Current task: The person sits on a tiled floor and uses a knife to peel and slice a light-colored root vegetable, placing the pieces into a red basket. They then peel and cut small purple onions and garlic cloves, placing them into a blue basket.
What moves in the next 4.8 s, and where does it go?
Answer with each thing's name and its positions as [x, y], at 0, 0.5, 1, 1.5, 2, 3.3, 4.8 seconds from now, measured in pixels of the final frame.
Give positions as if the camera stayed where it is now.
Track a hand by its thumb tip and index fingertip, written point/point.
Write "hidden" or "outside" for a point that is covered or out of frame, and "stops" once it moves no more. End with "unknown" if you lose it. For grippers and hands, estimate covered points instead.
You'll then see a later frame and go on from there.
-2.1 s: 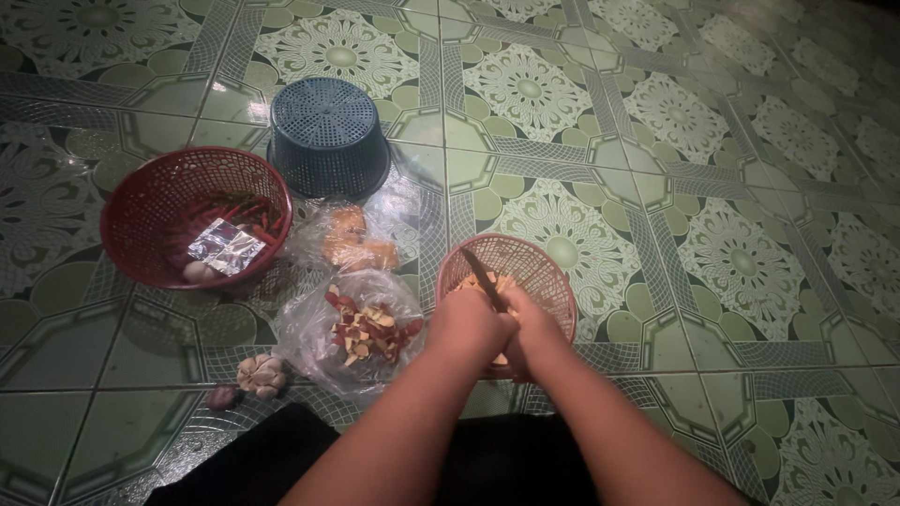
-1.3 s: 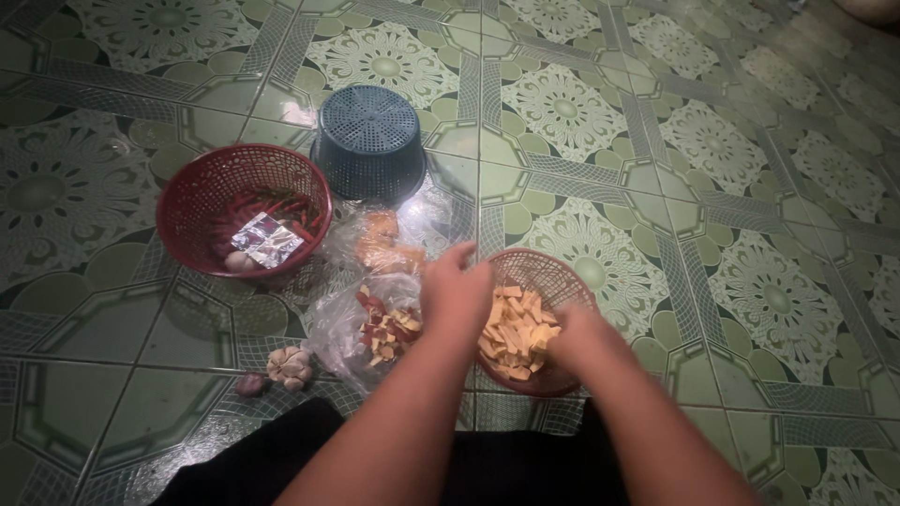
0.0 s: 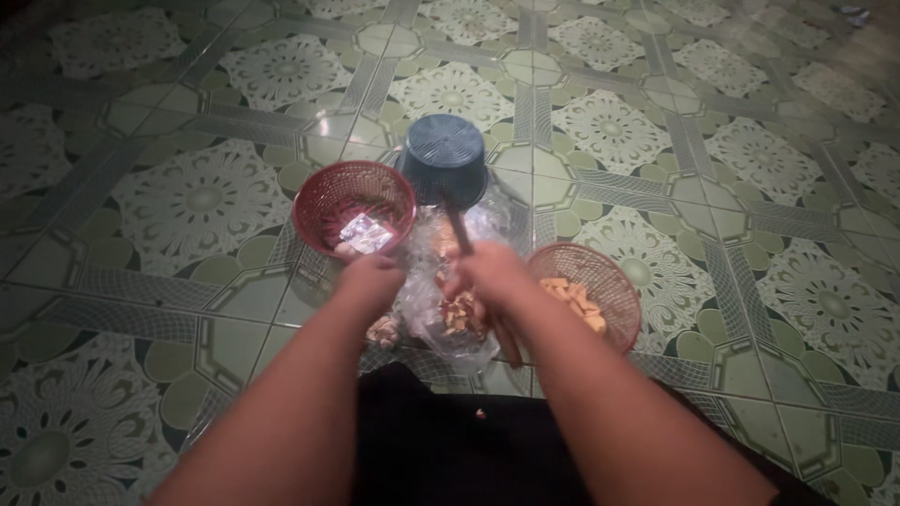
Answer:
dark-bladed knife: [475, 274] [468, 306] [470, 327] [506, 301] hidden [545, 215] [617, 326]
blue plastic basket: [444, 160] [444, 160] [444, 160] [444, 160] [444, 160] [444, 160] [515, 264]
clear plastic bag of peelings: [450, 315] [450, 315] [450, 315] [471, 346] [475, 366] outside outside
left hand: [401, 276]/[396, 268] [431, 366]/[416, 329] [444, 370]/[427, 344] [447, 344]/[427, 337] [476, 308]/[471, 321] [444, 219]/[435, 191] [449, 302]/[446, 252]
right hand: [463, 270]/[454, 256] [466, 340]/[466, 327] [471, 363]/[467, 351] [509, 345]/[512, 312] [501, 341]/[509, 306] [532, 186]/[525, 189] [584, 297]/[585, 299]

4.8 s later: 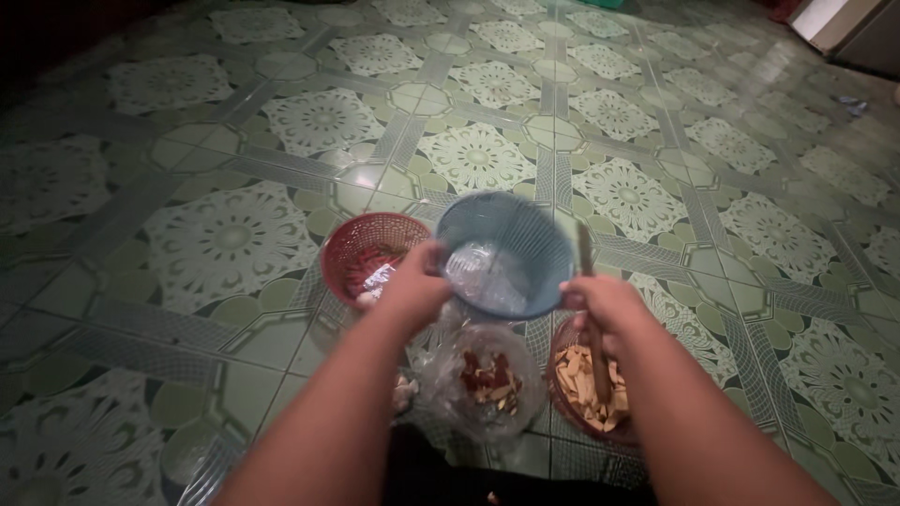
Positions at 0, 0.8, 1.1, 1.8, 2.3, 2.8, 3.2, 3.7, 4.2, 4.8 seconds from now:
dark-bladed knife: [593, 309] [561, 267] [544, 251] [524, 336] [533, 359] [516, 348] [501, 341] [502, 344] [532, 346] [520, 338]
blue plastic basket: [503, 256] [508, 307] [497, 298] [500, 285] stops
small purple shallot: hidden hidden hidden [498, 345] [493, 374] [500, 362] [502, 368] [504, 373] [513, 371] [513, 368]
left hand: [447, 288]/[445, 248] [470, 318]/[457, 319] [446, 301]/[435, 288] [490, 341]/[488, 334] [492, 371]/[481, 359] [506, 378]/[495, 360] [505, 378]/[492, 360] [505, 389]/[496, 372] [505, 377]/[514, 356] [508, 384]/[516, 370]
right hand: [564, 284]/[567, 287] [570, 296]/[571, 300] [546, 287]/[552, 277] [513, 348]/[505, 337] [518, 369]/[504, 369] [504, 376]/[497, 352] [502, 373]/[504, 360] [502, 378]/[506, 366] [519, 372]/[522, 357] [519, 376]/[522, 360]

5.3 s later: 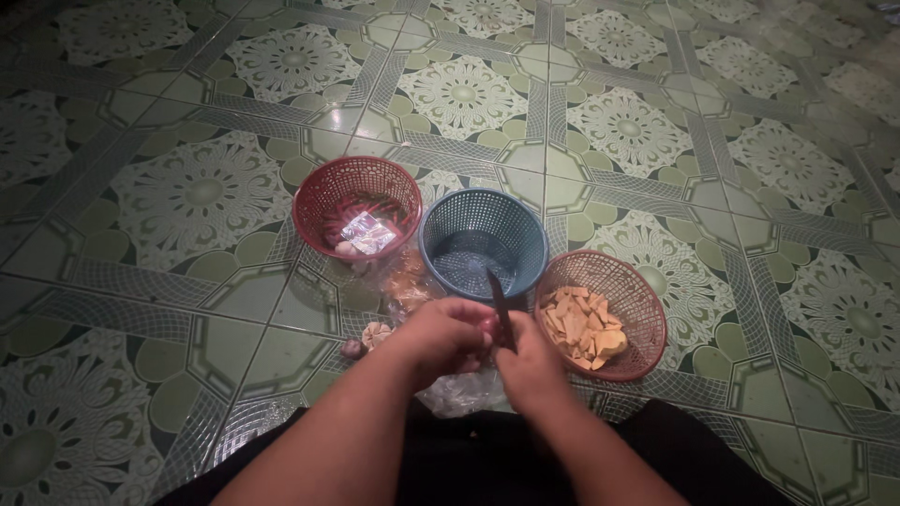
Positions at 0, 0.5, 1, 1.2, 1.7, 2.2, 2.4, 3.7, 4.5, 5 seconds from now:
dark-bladed knife: [502, 311] [514, 306] [525, 304] [512, 298] [510, 314] [488, 307] [490, 298] [506, 303] [496, 302] [513, 300]
left hand: [487, 335]/[494, 317] [505, 334]/[500, 322] [510, 330]/[523, 314] [507, 337]/[513, 327] [499, 324]/[497, 319] [494, 340]/[487, 322] [498, 340]/[490, 320] [500, 320]/[511, 314] [505, 341]/[494, 323] [495, 330]/[498, 306]
right hand: [491, 344]/[490, 318] [497, 329]/[503, 323] [507, 322]/[513, 326] [505, 331]/[514, 321] [500, 346]/[502, 329] [500, 343]/[508, 317] [498, 335]/[510, 323] [505, 336]/[512, 312] [500, 329]/[510, 319] [507, 332]/[510, 315]

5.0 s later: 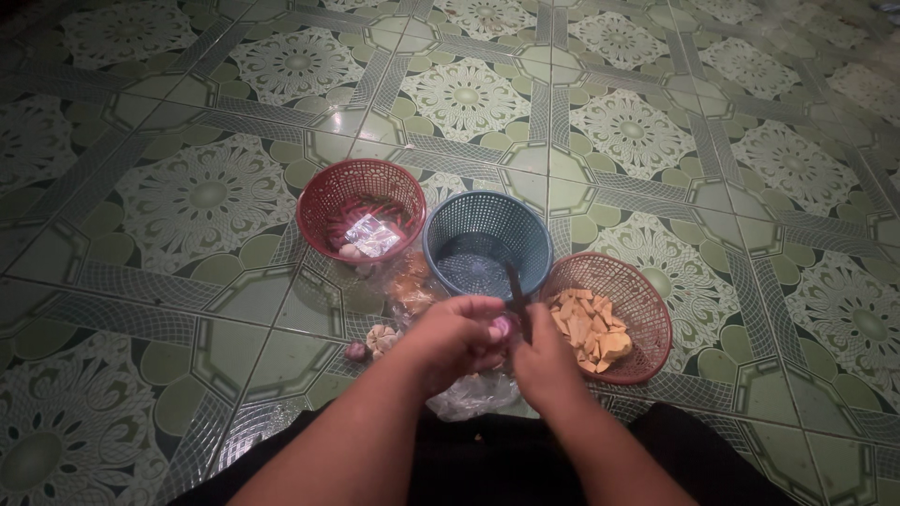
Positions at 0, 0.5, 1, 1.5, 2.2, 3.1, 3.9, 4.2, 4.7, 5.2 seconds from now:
dark-bladed knife: [517, 301] [502, 313] [515, 303] [513, 311] [508, 310] [499, 304] [508, 299] [508, 298] [500, 322] [504, 310]
right hand: [511, 333]/[514, 316] [511, 346]/[516, 320] [509, 331]/[514, 322] [510, 339]/[515, 323] [507, 337]/[515, 314] [509, 332]/[522, 314] [507, 325]/[518, 324] [507, 328]/[520, 323] [510, 355]/[518, 323] [504, 335]/[511, 330]

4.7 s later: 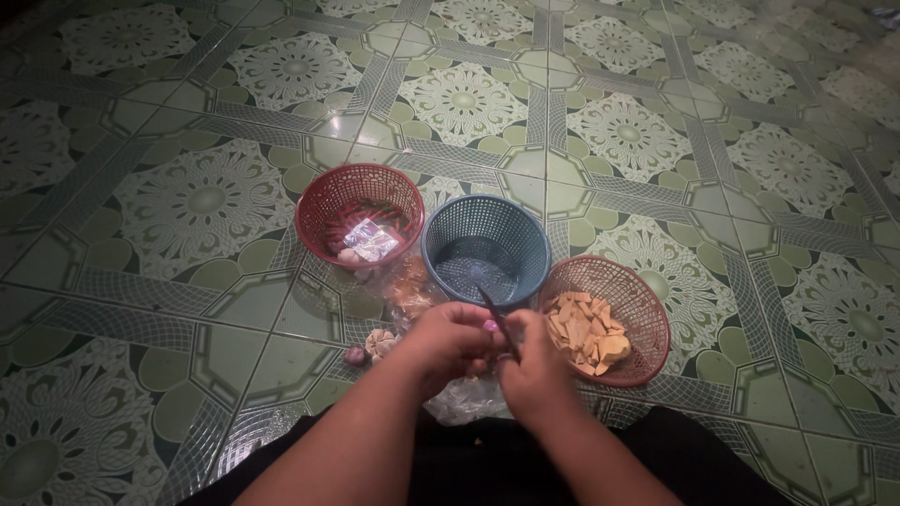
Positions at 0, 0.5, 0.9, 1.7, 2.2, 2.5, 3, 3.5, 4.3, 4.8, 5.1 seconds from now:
small purple shallot: [491, 327] [494, 332] [481, 327] [494, 334] [487, 333] [492, 335] [497, 339] [501, 338] [493, 340] [468, 289] [477, 247]
left hand: [497, 336]/[497, 323] [499, 338]/[495, 323] [488, 338]/[497, 315] [502, 336]/[507, 333] [495, 350]/[497, 321] [500, 348]/[500, 328] [500, 351]/[505, 335] [507, 346]/[508, 332] [498, 344]/[496, 329] [470, 287]/[463, 292] [455, 298]/[450, 279]
right hand: [508, 354]/[515, 323] [502, 335]/[509, 330] [511, 356]/[506, 335] [502, 341]/[512, 329] [518, 349]/[521, 333] [500, 342]/[510, 331] [508, 342]/[514, 331] [511, 342]/[519, 329] [499, 347]/[508, 332] [501, 365]/[502, 348] [501, 362]/[505, 336]

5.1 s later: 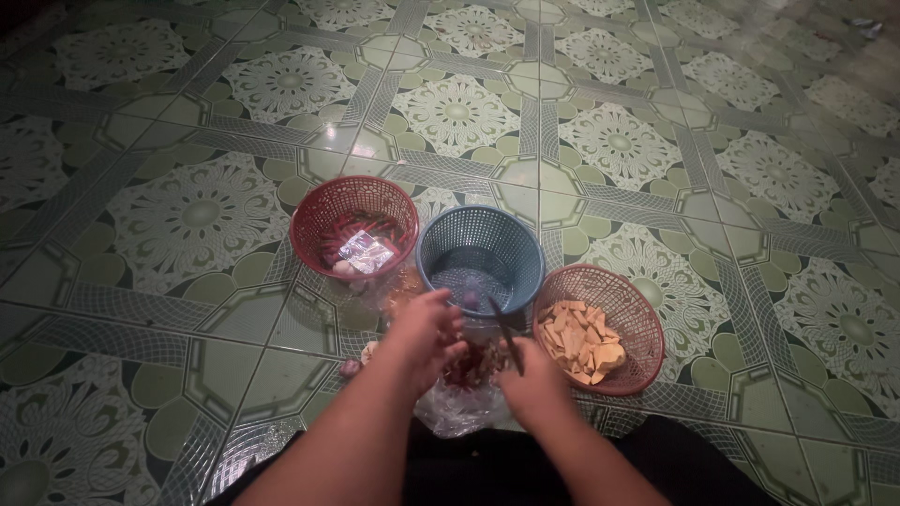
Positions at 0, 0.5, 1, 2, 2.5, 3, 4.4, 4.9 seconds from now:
dark-bladed knife: [506, 335] [509, 331] [532, 334] [533, 336] [490, 338] [490, 319] [494, 335] [506, 325]
small purple shallot: hidden [480, 358] [500, 351] [492, 350] [493, 352] [498, 344] [490, 345] [505, 350]
left hand: [452, 309]/[447, 290] [488, 337]/[482, 314] [496, 364]/[496, 355] [493, 359]/[490, 339] [494, 345]/[490, 325] [500, 345]/[488, 329] [494, 345]/[490, 328] [501, 350]/[489, 323]
right hand: [499, 372]/[503, 346] [491, 358]/[490, 353] [510, 344]/[500, 353] [511, 352]/[507, 338] [495, 362]/[504, 336] [498, 351]/[512, 340] [501, 361]/[503, 331] [510, 358]/[515, 343]

